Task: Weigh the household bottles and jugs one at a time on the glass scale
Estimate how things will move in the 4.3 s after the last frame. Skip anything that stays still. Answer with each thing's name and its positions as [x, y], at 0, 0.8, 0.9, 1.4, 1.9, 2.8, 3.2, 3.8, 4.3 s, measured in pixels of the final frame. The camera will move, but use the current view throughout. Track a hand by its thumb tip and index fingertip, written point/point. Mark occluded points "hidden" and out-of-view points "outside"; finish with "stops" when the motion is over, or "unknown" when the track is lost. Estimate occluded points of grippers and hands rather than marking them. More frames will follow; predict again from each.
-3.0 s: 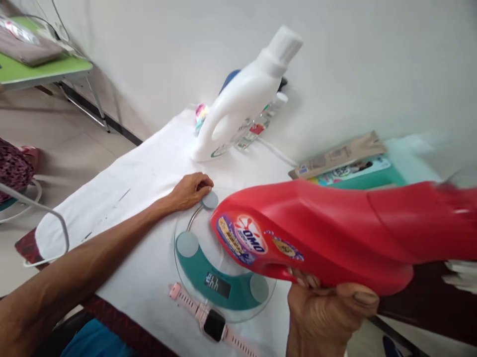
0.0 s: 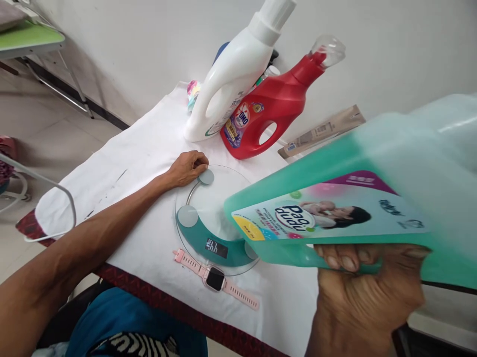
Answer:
green Paodudu detergent jug: [358, 198] [323, 194] [323, 194] [323, 194] [323, 194] [323, 194] [323, 194] [323, 194] hidden
right hand: [431, 234]/[369, 265] [380, 268]/[324, 243] [352, 251]/[310, 241] [289, 235]/[279, 252] [279, 237]/[281, 255] [275, 230]/[270, 253] [275, 232]/[273, 254] [339, 261]/[296, 241] unknown

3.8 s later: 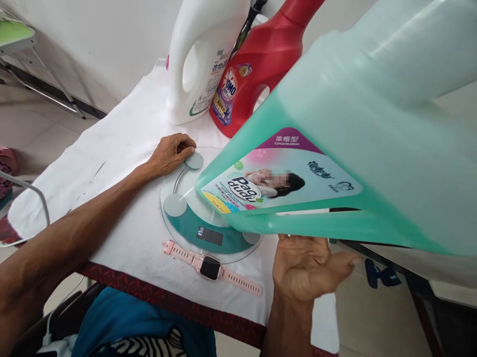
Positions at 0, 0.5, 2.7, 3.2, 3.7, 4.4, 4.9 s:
green Paodudu detergent jug: [320, 159] hidden [244, 75] [236, 80] stops
beige squeeze tube: [339, 69] [339, 69] [339, 69] [339, 69] [338, 94] [335, 165] [327, 177]
left hand: [192, 150]/[195, 150] [193, 149]/[195, 150] [194, 152]/[190, 162] [200, 152]/[195, 160] [198, 152]/[196, 160] [194, 155]/[192, 160] [193, 156]/[191, 161]

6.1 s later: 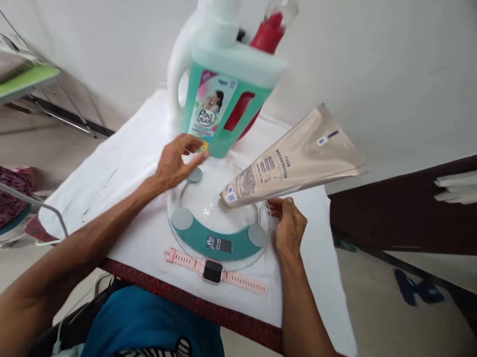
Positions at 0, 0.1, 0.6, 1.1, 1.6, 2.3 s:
beige squeeze tube: [294, 164] [294, 164] [293, 156] [153, 78] [158, 80] [159, 82]
left hand: [211, 157]/[205, 151] [235, 174]/[226, 145] [278, 201]/[255, 164] [182, 113]/[151, 99] [181, 116]/[155, 103] [201, 161]/[198, 160]

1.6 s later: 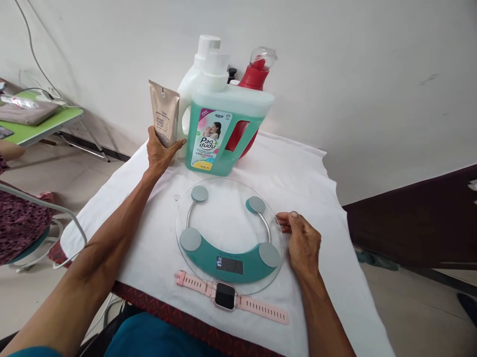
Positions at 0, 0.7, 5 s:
left hand: [185, 143]/[162, 134] [204, 183]/[202, 182] [202, 187]/[202, 185]

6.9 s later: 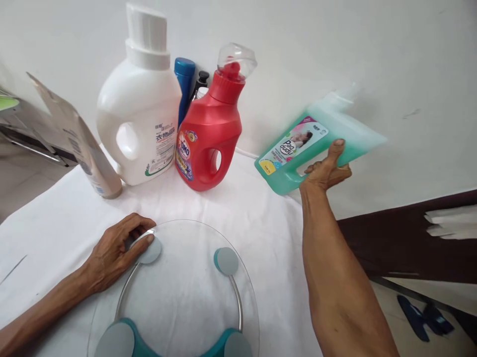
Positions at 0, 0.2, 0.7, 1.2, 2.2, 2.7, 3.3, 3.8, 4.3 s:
red OMO detergent bottle: [211, 131] [211, 131] [206, 142] [251, 165] [238, 341] stops
green Paodudu detergent jug: [317, 147] [304, 156] stops
left hand: [155, 233]/[155, 229] [152, 233]/[154, 230] [145, 238]/[149, 234] [144, 240]/[149, 235] [145, 239]/[149, 235] stops
right hand: [339, 141]/[326, 155] [328, 141]/[357, 152] [192, 145]/[213, 162] [273, 168]/[267, 212] unknown

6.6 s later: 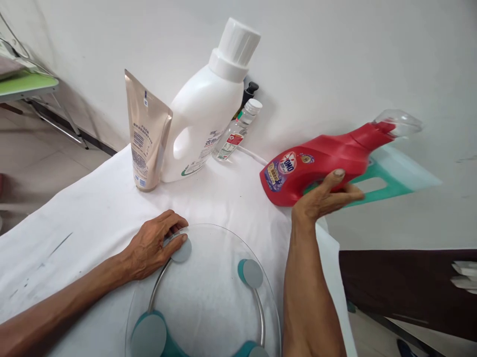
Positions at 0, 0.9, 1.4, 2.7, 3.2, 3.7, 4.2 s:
red OMO detergent bottle: [324, 167] [315, 171] stops
clear water bottle with green label: [236, 135] [243, 136] [301, 298] [260, 344] stops
right hand: [343, 171]/[339, 182] [231, 133]/[247, 130] [246, 277]/[262, 258] [323, 345]/[283, 326] [305, 334]/[278, 327] [296, 328]/[277, 327] outside/[313, 318]

